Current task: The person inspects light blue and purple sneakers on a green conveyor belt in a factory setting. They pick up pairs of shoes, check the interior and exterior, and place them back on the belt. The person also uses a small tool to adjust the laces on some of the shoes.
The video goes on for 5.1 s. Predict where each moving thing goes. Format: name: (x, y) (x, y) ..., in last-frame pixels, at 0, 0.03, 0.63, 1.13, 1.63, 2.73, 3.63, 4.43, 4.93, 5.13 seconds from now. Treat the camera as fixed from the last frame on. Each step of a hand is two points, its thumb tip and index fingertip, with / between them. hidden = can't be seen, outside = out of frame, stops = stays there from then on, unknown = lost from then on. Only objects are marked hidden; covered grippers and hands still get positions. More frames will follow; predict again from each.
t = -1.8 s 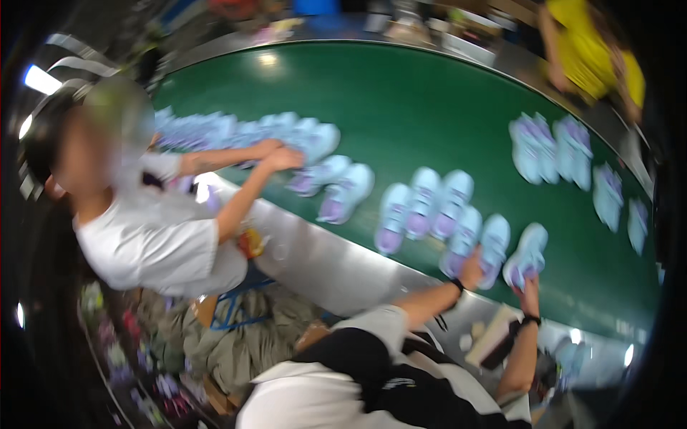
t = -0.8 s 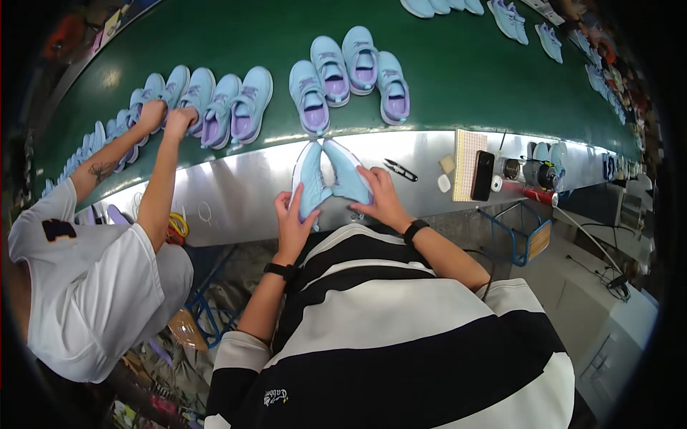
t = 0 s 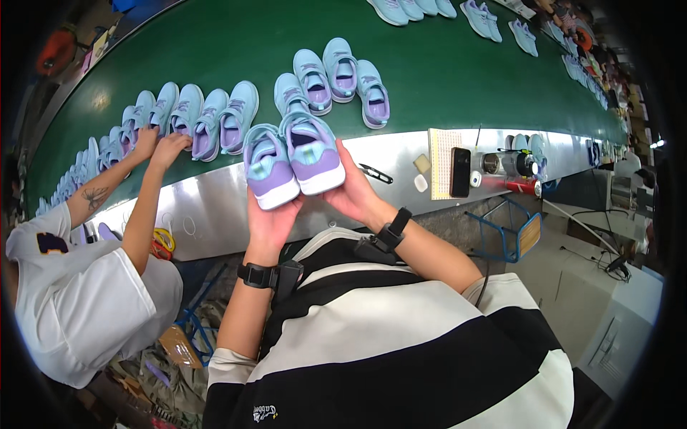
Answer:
light blue and purple sneaker: (269, 166) (270, 170) (291, 191) (311, 89) outside stops
light blue and purple sneaker: (312, 152) (313, 157) (322, 177) (299, 129) outside stops
light blue and purple sneaker: (290, 94) (290, 94) (290, 94) (290, 94) (290, 94) (224, 152) (216, 181) outside stops
light blue and purple sneaker: (312, 82) (312, 82) (312, 82) (312, 82) (312, 82) (302, 136) (275, 159) outside stops
light blue and purple sneaker: (340, 70) (340, 70) (340, 70) (340, 70) (340, 70) (340, 70) (340, 70) (340, 70) (313, 100) (277, 108)
light blue and purple sneaker: (372, 93) (372, 93) (372, 93) (372, 93) (372, 93) (372, 93) (372, 93) (372, 93) (350, 86) (329, 89)
left hand: (255, 175)/(275, 161) (253, 176)/(273, 161) (281, 220)/(284, 209) (269, 188)/(271, 183) (344, 89)/(334, 78) (239, 203)/(219, 168) (271, 219)/(207, 174) (321, 146)/(302, 134) (302, 129)/(299, 110) (268, 146)/(266, 120)
right hand: (342, 143)/(312, 147) (342, 144)/(312, 148) (318, 221)/(310, 219) (314, 115)/(320, 101) (393, 59)/(399, 53) (317, 181)/(316, 128) (275, 204)/(300, 140) (362, 3)/outside (367, 101)/(362, 90) (342, 117)/(338, 97)

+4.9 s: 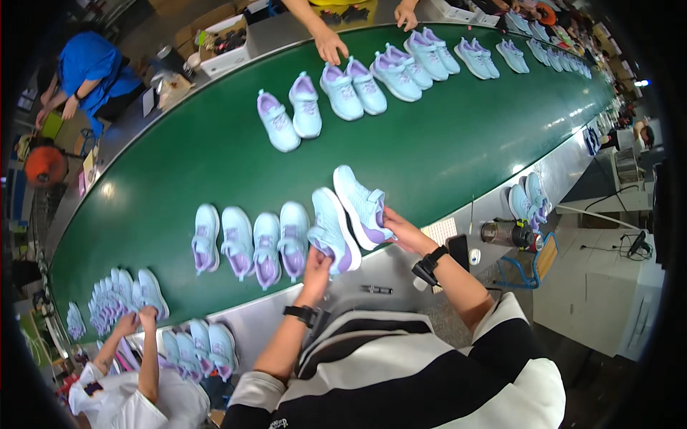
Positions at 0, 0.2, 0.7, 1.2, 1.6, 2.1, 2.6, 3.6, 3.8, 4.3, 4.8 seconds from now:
light blue and purple sneaker: (334, 231) (310, 261) (253, 344) (277, 336) (292, 325) (275, 323) (259, 163) (274, 134) stops
light blue and purple sneaker: (362, 207) (349, 236) (310, 299) (309, 300) (317, 307) (310, 327) (241, 167) (243, 130) stops
light blue and purple sneaker: (266, 250) (266, 250) (266, 250) (266, 250) (266, 250) (266, 250) (266, 250) (272, 293) (249, 311) (260, 320) (288, 315)
light blue and purple sneaker: (293, 239) (293, 239) (293, 239) (293, 239) (293, 239) (293, 239) (293, 239) (316, 274) (304, 285) (297, 300) (313, 307)
left hand: (331, 256)/(323, 237) (310, 290)/(301, 264) (276, 366)/(248, 357) (266, 340)/(258, 325) (300, 341)/(285, 325) (274, 338)/(271, 330) (293, 292)/(290, 285) (265, 321)/(265, 296) (267, 354)/(236, 333) (252, 356)/(238, 329) (293, 345)/(280, 326)
right hand: (381, 222)/(373, 205) (366, 266)/(357, 238) (344, 343)/(338, 330) (304, 317)/(318, 287) (328, 332)/(325, 302) (301, 335)/(298, 333) (224, 140)/(243, 122) (329, 313)/(313, 291) (335, 327)/(327, 289) (301, 338)/(308, 296) (326, 334)/(317, 305)

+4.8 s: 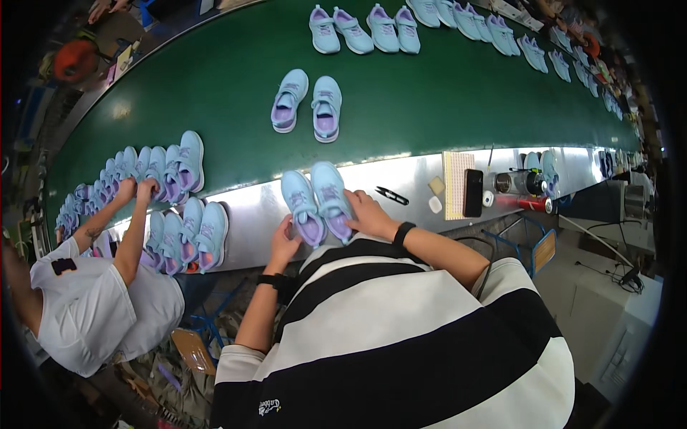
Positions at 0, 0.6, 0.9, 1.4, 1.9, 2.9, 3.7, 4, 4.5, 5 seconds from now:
light blue and purple sneaker: (303, 208) (283, 163) (306, 42) (323, 19) stops
light blue and purple sneaker: (333, 201) (290, 199) (273, 53) (297, 18) stops
light blue and purple sneaker: (289, 100) (289, 100) (289, 100) (297, 83) (230, 85) (173, 265) (209, 245) (214, 230) (250, 222) (251, 200)
small black thread snips: (392, 195) (392, 195) (392, 195) (386, 193) (369, 160) (350, 193) (285, 251) (357, 207) (296, 244) (351, 189)
left hand: (303, 235)/(295, 211) (266, 194)/(269, 189) (278, 134)/(274, 132) (297, 126)/(289, 121) (266, 187)/(246, 163) (229, 262)/(202, 246) (224, 266)/(194, 248) (223, 263)/(199, 245) (243, 263)/(218, 245) (234, 244)/(212, 219)
right hand: (343, 222)/(342, 189) (297, 183)/(301, 170) (271, 21)/(296, 17) (387, 195)/(395, 182) (353, 172)/(363, 161) (330, 187)/(323, 174) (289, 247)/(302, 224) (345, 208)/(354, 198) (293, 249)/(302, 228) (337, 198)/(344, 191)

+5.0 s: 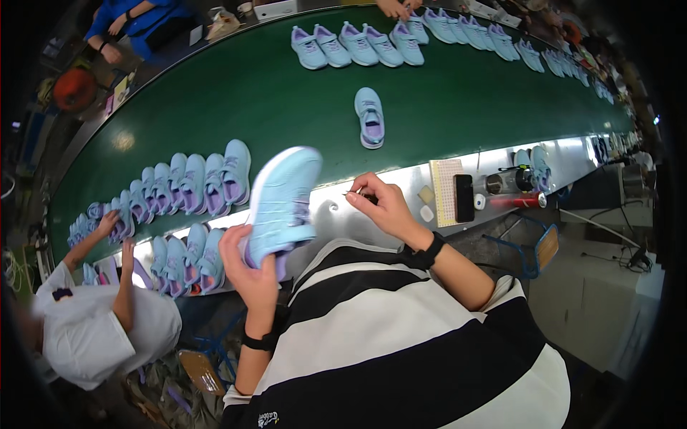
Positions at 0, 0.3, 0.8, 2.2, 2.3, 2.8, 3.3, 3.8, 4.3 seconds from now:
light blue and purple sneaker: (282, 209) (279, 207) (313, 126) (288, 49) stops
light blue and purple sneaker: (369, 117) (369, 117) (374, 111) (264, 59) stops
light blue and purple sneaker: (215, 183) (215, 183) (215, 183) (232, 183) (233, 182) (287, 229) (291, 228) (256, 213) (255, 224)
light blue and purple sneaker: (236, 172) (236, 172) (236, 172) (252, 172) (251, 171) (311, 211) (323, 214) (302, 191) (289, 206)
small black thread snips: (363, 196) (384, 215) (384, 218) (372, 230) (372, 231) (384, 206) stops
left hand: (266, 248)/(248, 227) (270, 226)/(261, 219) (310, 145)/(301, 142) (247, 196)/(230, 196) (247, 194)/(230, 194) (290, 249)/(279, 243) (289, 249)/(279, 229) (254, 253)/(228, 226) (230, 231)/(228, 225)
right hand: (350, 205)/(355, 199) (386, 215)/(387, 205) (388, 127)/(386, 114) (346, 209)/(343, 194) (360, 227)/(358, 211) (355, 226)/(361, 208) (336, 237)/(333, 211) (321, 232)/(317, 200) (280, 205)/(298, 191)

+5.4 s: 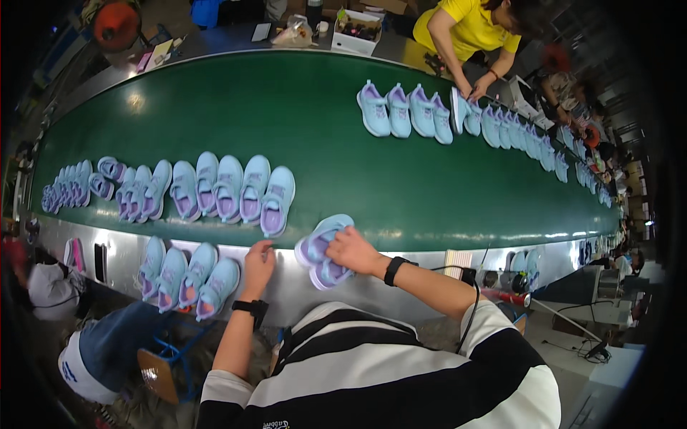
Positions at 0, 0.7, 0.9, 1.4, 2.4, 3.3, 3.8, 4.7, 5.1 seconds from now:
light blue and purple sneaker: (322, 238) (351, 120) stops
light blue and purple sneaker: (331, 270) (327, 108) stops
light blue and purple sneaker: (253, 189) (260, 207) (302, 285) (299, 277) (279, 274) (295, 273) (285, 164) (300, 114) (300, 114)
light blue and purple sneaker: (277, 201) (290, 218) (334, 284) (339, 277) (345, 270) (322, 272) (267, 194) (273, 110) (273, 110)
light blue and purple sneaker: (207, 184) (207, 184) (207, 184) (207, 184) (207, 184) (207, 184) (207, 184) (275, 279) (281, 284)
light blue and purple sneaker: (229, 189) (229, 189) (229, 189) (229, 189) (229, 189) (229, 189) (229, 189) (318, 283) (320, 281)
left hand: (272, 252)/(271, 244) (282, 237)/(271, 235) (307, 313)/(295, 310) (288, 296)/(287, 276) (278, 314)/(254, 278) (283, 288)/(283, 278) (232, 245)/(232, 238) (283, 306)/(274, 296) (279, 301)/(271, 279)
right hand: (337, 259)/(336, 255) (350, 229)/(352, 223) (344, 310)/(350, 285) (354, 291)/(350, 274) (350, 305)/(374, 257) (325, 307)/(315, 295) (283, 178)/(292, 169) (318, 309)/(330, 282) (325, 299)/(328, 279)

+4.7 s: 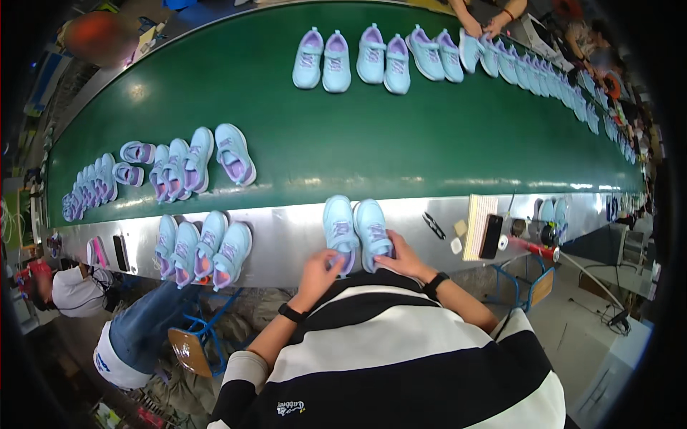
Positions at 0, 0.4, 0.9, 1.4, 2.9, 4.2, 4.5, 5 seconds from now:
light blue and purple sneaker: (339, 233) (341, 238) (319, 226) (317, 248) (266, 51) (306, 66) stops
light blue and purple sneaker: (372, 234) (375, 231) (381, 204) (374, 217) (238, 55) (256, 48) stops
light blue and purple sneaker: (199, 159) (199, 159) (199, 159) (199, 159) (213, 154) (307, 220) (286, 232) (294, 246)
light blue and purple sneaker: (234, 154) (234, 154) (234, 154) (234, 154) (234, 154) (358, 210) (358, 204) (346, 216)
left hand: (344, 261)/(334, 252) (337, 256)/(327, 235) (320, 260)/(283, 214) (313, 259)/(285, 224) (258, 171)/(227, 159) (296, 238)/(298, 220) (287, 262)/(268, 225) (290, 261)/(273, 230)
right hand: (377, 259)/(386, 231) (384, 249)/(385, 228) (397, 252)/(411, 195) (386, 243)/(393, 200) (280, 15)/(289, 9) (372, 238)/(360, 217) (380, 250)/(378, 202) (357, 249)/(369, 203)

